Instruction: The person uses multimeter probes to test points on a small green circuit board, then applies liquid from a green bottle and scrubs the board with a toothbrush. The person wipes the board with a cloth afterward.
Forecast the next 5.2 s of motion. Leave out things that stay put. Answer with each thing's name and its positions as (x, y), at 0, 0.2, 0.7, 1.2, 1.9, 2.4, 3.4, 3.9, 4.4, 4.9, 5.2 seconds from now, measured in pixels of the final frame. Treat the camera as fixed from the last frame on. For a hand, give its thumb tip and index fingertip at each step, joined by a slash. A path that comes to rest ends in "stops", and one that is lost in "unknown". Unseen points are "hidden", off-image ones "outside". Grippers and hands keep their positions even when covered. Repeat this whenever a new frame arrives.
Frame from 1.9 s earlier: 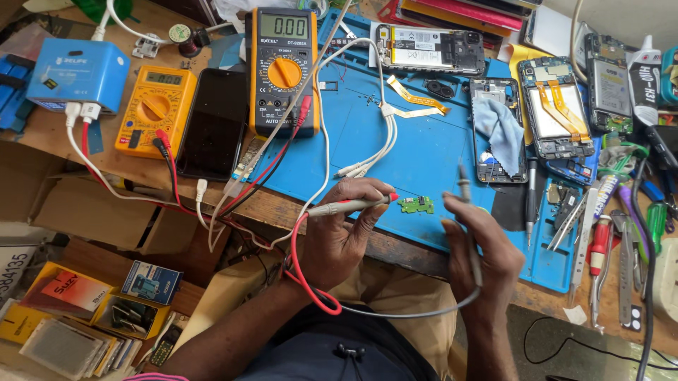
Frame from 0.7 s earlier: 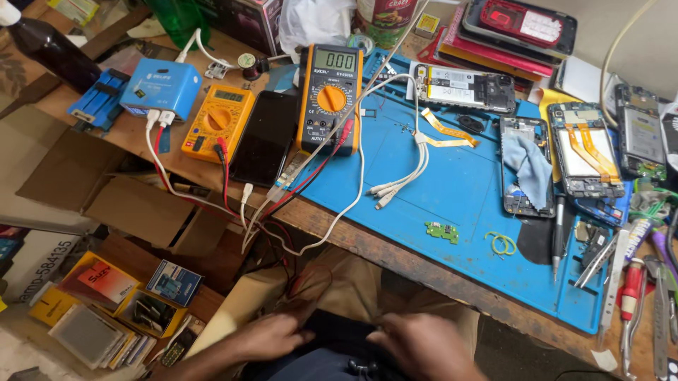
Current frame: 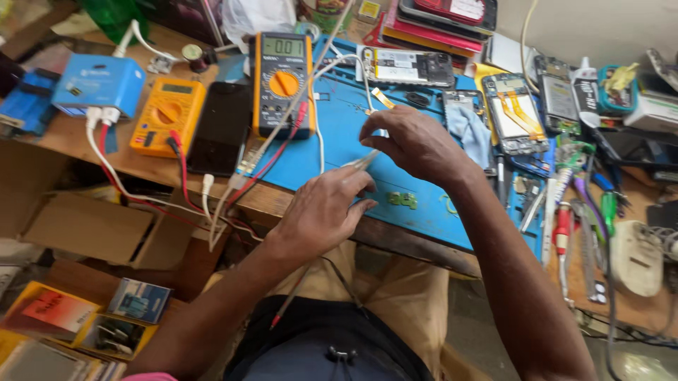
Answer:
small green circuit board: (402, 199) (402, 199) (373, 175) (363, 164) (362, 171) (360, 174) (357, 179) (357, 180) (357, 181) (368, 182) (388, 186)
white multi-head USB cable: (371, 114) (371, 114) (382, 118) (379, 93) stops
left hand: (370, 202)/(366, 187) (387, 209)/(379, 194) (362, 186)/(361, 178) (355, 165)/(358, 159) (355, 171)/(356, 163) (353, 174)/(356, 174) (353, 177)/(353, 173) (351, 178)/(351, 175) (351, 178)/(352, 175) (363, 178)/(366, 176) (379, 178)/(380, 162)
right hand: (364, 144)/(363, 139) (362, 162)/(354, 161) (372, 164)/(372, 158) (381, 156)/(374, 141) (378, 164)/(370, 156) (388, 170)/(387, 162) (374, 175)/(365, 166) (373, 175)/(365, 166) (375, 175)/(365, 165) (388, 161)/(386, 134) (409, 139)/(411, 121)

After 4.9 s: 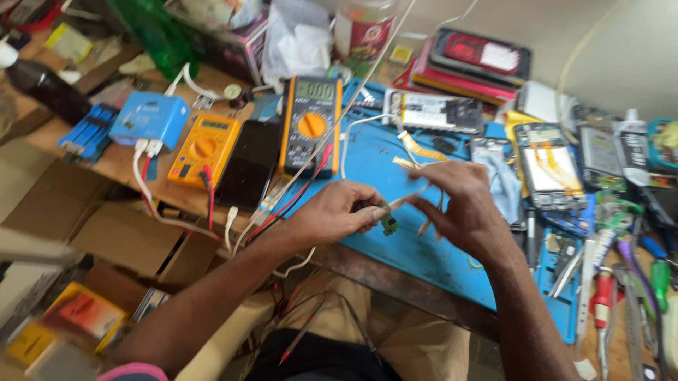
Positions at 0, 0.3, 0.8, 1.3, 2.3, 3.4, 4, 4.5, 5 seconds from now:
red-tipped multimeter probe: (302, 331) (302, 331) (302, 331) (302, 331) (211, 268) (370, 238) (371, 264) (372, 273) (373, 277)
black-tipped multimeter probe: (362, 331) (362, 331) (362, 331) (362, 331) (541, 375) (444, 261) (440, 285) (436, 284) (445, 287)
small green circuit board: (389, 223) (409, 228) (409, 230) (414, 229) (414, 229) (414, 229) (413, 237) (413, 240) (420, 237)
left hand: (384, 217)/(387, 215) (401, 218)/(403, 202) (390, 236)/(397, 210) (306, 300)/(305, 291) (289, 240)/(287, 229) (394, 237)/(400, 225) (399, 263)/(405, 243) (394, 265)/(402, 245) (392, 269)/(401, 245)
right hand: (411, 203)/(410, 176) (434, 180)/(438, 162) (446, 249)/(450, 225) outside/(435, 375) (525, 361)/(559, 338) (433, 256)/(430, 241) (442, 282)/(429, 264) (438, 281)/(428, 267) (438, 276)/(436, 258)

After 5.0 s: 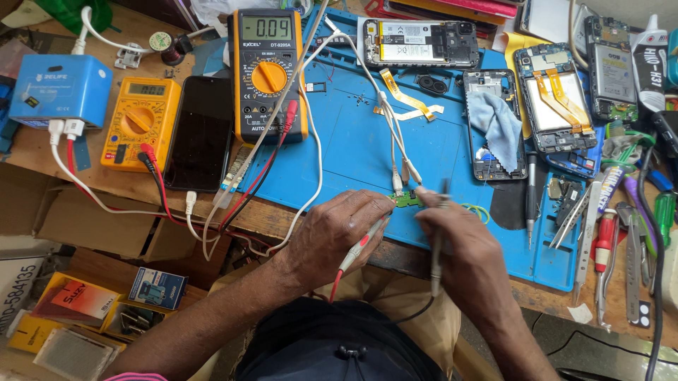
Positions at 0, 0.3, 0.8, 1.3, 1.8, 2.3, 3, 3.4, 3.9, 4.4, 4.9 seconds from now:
red-tipped multimeter probe: (362, 242) (365, 242) (367, 244) (369, 244) (380, 233) (380, 232) (380, 231) (380, 231) (372, 240) (368, 243) (374, 239)
black-tipped multimeter probe: (439, 241) (469, 259) (449, 257) (448, 257) (434, 215) (433, 216) (432, 214) (434, 214) (453, 252) (448, 256) (446, 243)
left hand: (382, 229)/(390, 205) (385, 228)/(391, 205) (385, 231)/(392, 205) (385, 231)/(393, 206) (391, 222)/(400, 201) (397, 222)/(401, 203) (398, 220)/(400, 201) (396, 222)/(400, 202) (385, 231)/(394, 205) (387, 229)/(396, 203) (387, 234)/(400, 201)
right hand: (430, 231)/(428, 213) (439, 230)/(442, 209) (421, 233)/(423, 210) (420, 231)/(422, 207) (424, 207)/(430, 192) (428, 209)/(432, 196) (426, 209)/(431, 196) (428, 206)/(434, 196) (428, 233)/(431, 212) (423, 232)/(423, 209) (429, 227)/(426, 212)

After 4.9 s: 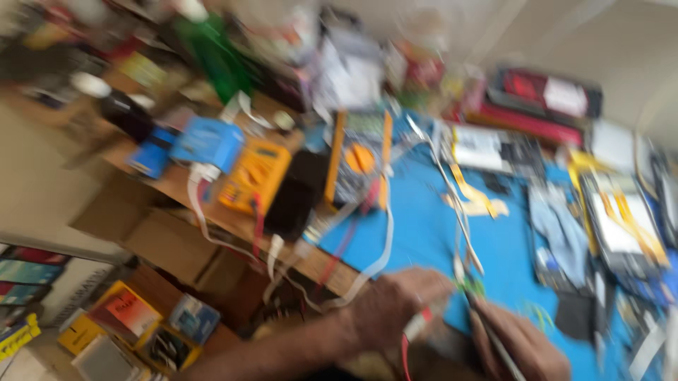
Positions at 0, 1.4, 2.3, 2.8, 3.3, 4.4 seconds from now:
red-tipped multimeter probe: (422, 320) (427, 312) (411, 331) outside outside (497, 337)
black-tipped multimeter probe: (496, 344) (480, 308) (544, 379) outside (345, 254) (415, 309)
left hand: (435, 318)/(453, 286) (446, 306)/(452, 287) (430, 326)/(442, 298) (404, 374)/(427, 356) (400, 238)/(399, 236) (441, 292)/(443, 282)
right hand: (478, 322)/(477, 304) (471, 299)/(476, 284) (517, 355)/(514, 334) outside (532, 329)/(547, 322) (477, 310)/(477, 289)

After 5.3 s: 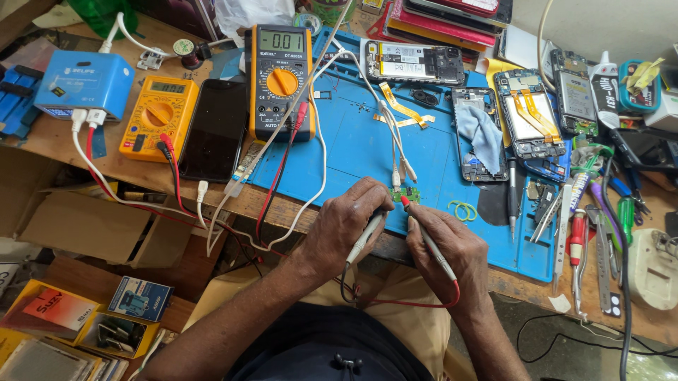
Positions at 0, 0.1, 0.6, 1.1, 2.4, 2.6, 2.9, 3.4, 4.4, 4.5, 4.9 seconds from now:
red-tipped multimeter probe: (430, 241) (430, 241) (429, 245) (424, 220) (427, 249) (428, 249) (428, 250) (419, 217) (429, 247) (432, 259) (447, 265)
black-tipped multimeter probe: (364, 236) (365, 237) (369, 239) (379, 232) (364, 245) (365, 245) (366, 247) (381, 232) (374, 248) (371, 255) (366, 254)
left hand: (386, 215)/(387, 203) (384, 218)/(387, 203) (384, 217)/(388, 205) (391, 217)/(393, 202) (385, 221)/(388, 210) (384, 222)/(386, 211) (382, 225)/(386, 213) (392, 218)/(394, 207) (386, 229)/(398, 206) (384, 233)/(394, 215) (386, 226)/(388, 215)
right hand: (412, 223)/(412, 205) (412, 224)/(412, 205) (413, 227)/(413, 207) (417, 215)/(419, 199) (411, 229)/(412, 208) (411, 231)/(411, 211) (409, 231)/(410, 209) (414, 211)/(416, 201) (421, 240)/(417, 226) (422, 244)/(422, 223) (431, 234)/(431, 213)

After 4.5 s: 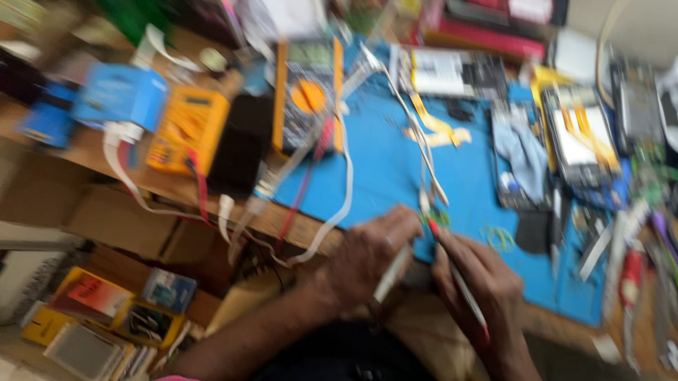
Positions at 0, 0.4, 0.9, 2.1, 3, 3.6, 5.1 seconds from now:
red-tipped multimeter probe: (459, 278) (475, 291) (499, 275) (458, 256) (437, 278) (438, 279) (494, 275)
black-tipped multimeter probe: (393, 273) (388, 272) (357, 246) (357, 245) (353, 260) (368, 262) (366, 263)
small green circuit board: (434, 219) (434, 219) (434, 219) (450, 211) (419, 225) (421, 224) (429, 222)
left hand: (407, 250)/(420, 233) (411, 244)/(413, 233) (395, 224)/(388, 217) (397, 221)/(387, 214) (390, 243)/(388, 228) (406, 252)/(406, 223) (406, 253)/(406, 225)
right hand: (448, 262)/(449, 240) (459, 255)/(460, 234) (479, 248)/(481, 231) (443, 237)/(448, 229) (421, 273)/(427, 251) (419, 273)/(428, 253) (466, 254)/(464, 233)

